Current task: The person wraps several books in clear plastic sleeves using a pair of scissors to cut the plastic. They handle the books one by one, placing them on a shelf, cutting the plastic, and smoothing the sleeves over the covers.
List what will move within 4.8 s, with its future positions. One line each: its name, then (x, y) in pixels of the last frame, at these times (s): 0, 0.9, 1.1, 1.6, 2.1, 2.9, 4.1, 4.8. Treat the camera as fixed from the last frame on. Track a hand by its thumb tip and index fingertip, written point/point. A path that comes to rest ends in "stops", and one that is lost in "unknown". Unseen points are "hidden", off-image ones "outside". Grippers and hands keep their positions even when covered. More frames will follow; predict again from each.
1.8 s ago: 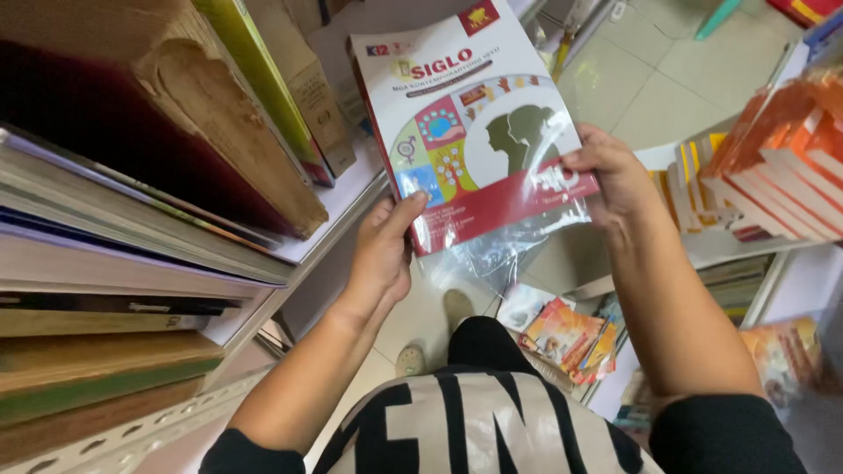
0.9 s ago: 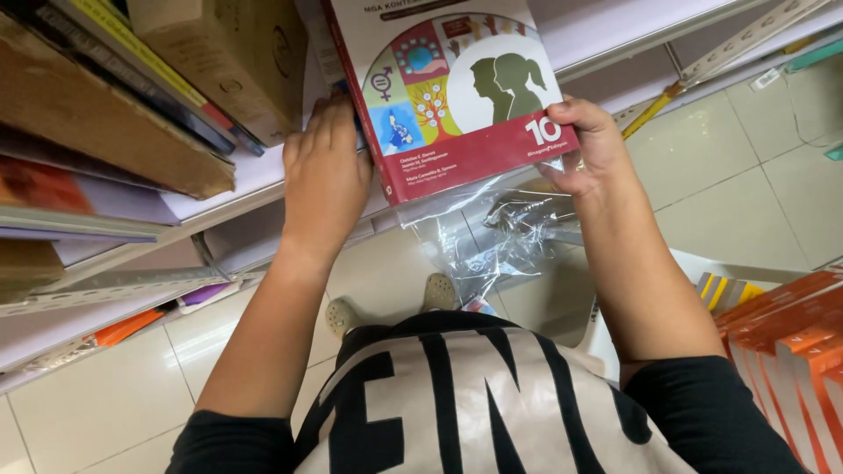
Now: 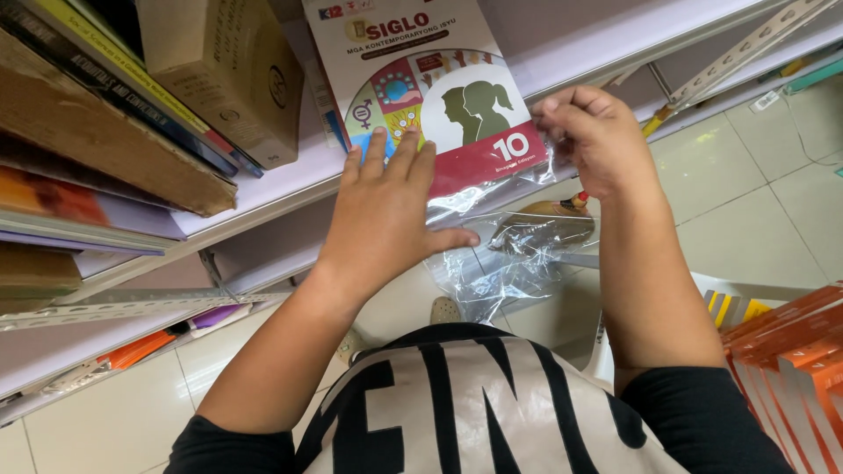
white and maroon SIGLO textbook in clear plastic sleeve: (419, 86) (422, 85) (422, 83) (424, 83) (430, 78) (426, 91) (416, 113) (410, 105)
left hand: (470, 234)/(427, 142) (469, 186)/(455, 134) (481, 208)/(465, 120) (471, 196)/(504, 127) (449, 190)/(515, 134) (479, 105)/(498, 46) (497, 37)/(485, 28) outside
right hand: (549, 107)/(543, 110) (517, 125)/(521, 96) (519, 120)/(514, 89) (549, 51)/(532, 40) (524, 48)/(531, 51) (493, 70)/(488, 64) (542, 172)/(547, 158) (541, 177)/(540, 162)

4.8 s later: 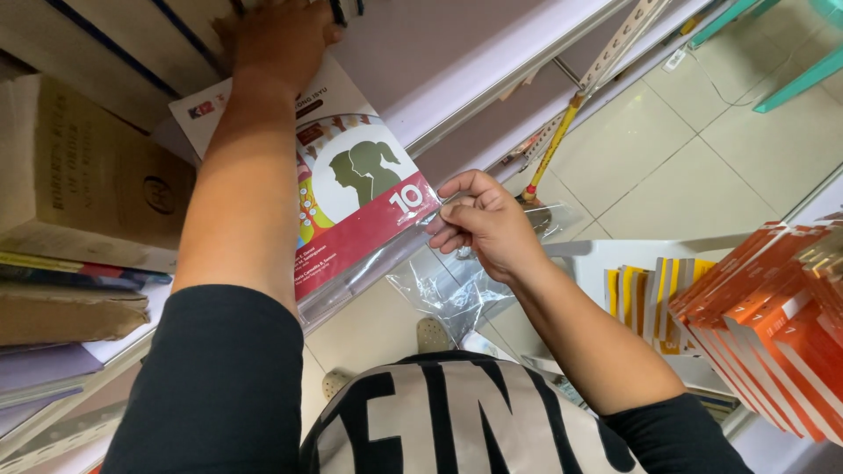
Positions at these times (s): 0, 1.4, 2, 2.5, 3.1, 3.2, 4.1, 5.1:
left hand: (336, 37)/(326, 27) (373, 108)/(339, 50) (342, 72)/(333, 42) (347, 87)/(324, 31) (350, 134)/(328, 75) (347, 131)/(333, 79) (341, 118)/(328, 76) (345, 118)/(330, 73)
right hand: (447, 208)/(443, 193) (410, 152)/(409, 105) (353, 186)/(365, 117) (347, 187)/(362, 115) (314, 212)/(291, 113) (326, 223)/(310, 125) (336, 343)/(275, 262) (321, 331)/(301, 319)

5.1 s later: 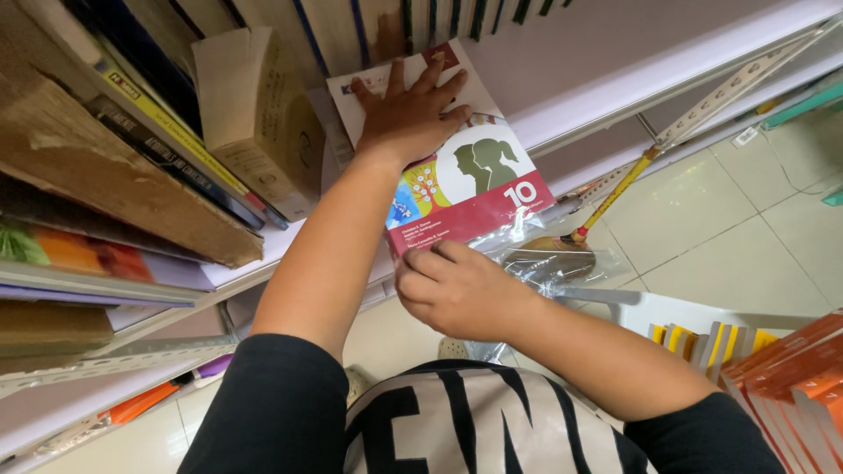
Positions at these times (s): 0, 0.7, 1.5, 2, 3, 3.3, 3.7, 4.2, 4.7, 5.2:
left hand: (470, 114)/(462, 72) (481, 127)/(462, 74) (483, 126)/(462, 72) (483, 126)/(463, 73) (483, 126)/(463, 73) (482, 127)/(462, 73) (480, 127)/(463, 74) (484, 127)/(466, 73) (468, 117)/(463, 68) (396, 64)/(384, 45)
right hand: (420, 299)/(406, 283) (546, 194)/(555, 211) (600, 199)/(557, 217) (561, 225)/(546, 219) (516, 243)/(530, 226) (513, 239)/(519, 233) (583, 185)/(585, 171) (534, 193)/(518, 194) (454, 195)/(459, 128) (457, 197)/(462, 135)

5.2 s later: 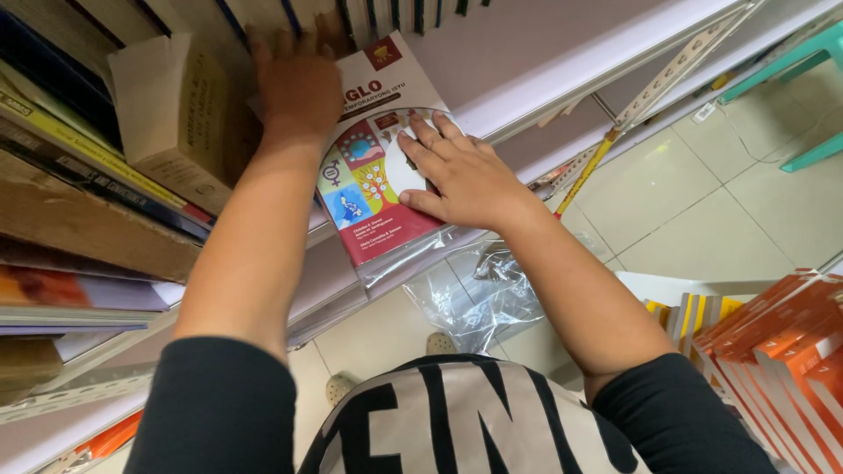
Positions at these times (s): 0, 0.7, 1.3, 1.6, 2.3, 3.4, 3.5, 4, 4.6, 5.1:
white and maroon SIGLO textbook in clear plastic sleeve: (379, 145) (381, 137) (375, 135) (379, 133) (379, 138) (532, 108) (531, 108) (536, 99) (558, 102) (583, 91)
left hand: (335, 67)/(320, 48) (332, 226)/(299, 193) (367, 253)/(328, 188) (353, 252)/(339, 208) (333, 236)/(311, 202) (413, 263)/(369, 184) (461, 262)/(430, 168) (550, 218)/(489, 137) (563, 215)/(507, 140) (548, 126)/(527, 72)
right hand: (404, 197)/(404, 134) (454, 152)/(469, 104) (463, 142)/(466, 153) (464, 157)/(461, 159) (487, 184)/(474, 173) (646, 152)/(638, 150) (644, 146)/(633, 141) (636, 119)/(622, 114) (656, 159)/(642, 152) (564, 174)/(565, 159)

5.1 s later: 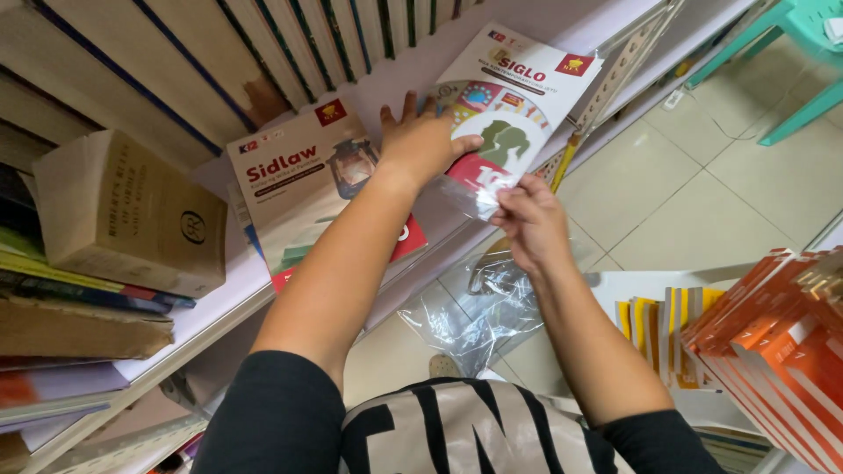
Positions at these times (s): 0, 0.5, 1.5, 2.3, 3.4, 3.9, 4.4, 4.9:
white and maroon SIGLO textbook in clear plastic sleeve: (507, 112) (469, 78) hidden hidden hidden hidden hidden (273, 199)
left hand: (480, 150)/(455, 101) (474, 148)/(443, 109) outside/(390, 451) outside outside outside outside outside
right hand: (504, 193)/(505, 177) (451, 156)/(452, 149) (494, 440)/(495, 423) outside outside outside outside outside

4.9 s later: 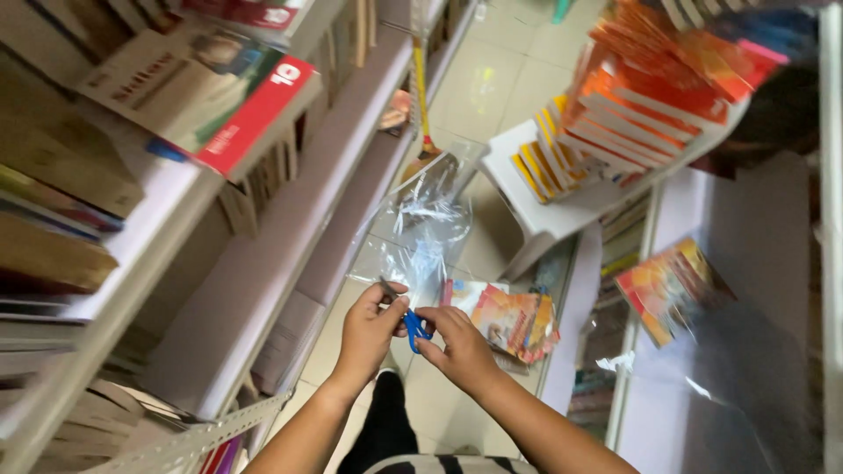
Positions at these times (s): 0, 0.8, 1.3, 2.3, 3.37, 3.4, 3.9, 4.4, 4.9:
beige and red Sidlaw textbook: (204, 90) (204, 90) (211, 187) (233, 206) hidden hidden hidden hidden hidden
blue-handled scissors: (407, 316) (288, 107) (303, 114) (303, 114) hidden hidden hidden hidden hidden
left hand: (403, 296)/(404, 288) (281, 296)/(243, 255) (285, 276)/(257, 234) (271, 292)/(278, 239) (572, 361)/(588, 316) (578, 362)/(594, 317) (546, 390)/(563, 349) (515, 403)/(528, 364) (510, 398)/(514, 360)
right hand: (418, 342)/(419, 313) (294, 125)/(283, 98) (330, 138)/(331, 122) (479, 284)/(475, 275) (653, 389)/(660, 375) (662, 392)/(669, 379) (697, 374)/(720, 364) (597, 337)/(599, 325) (680, 356)/(666, 365)

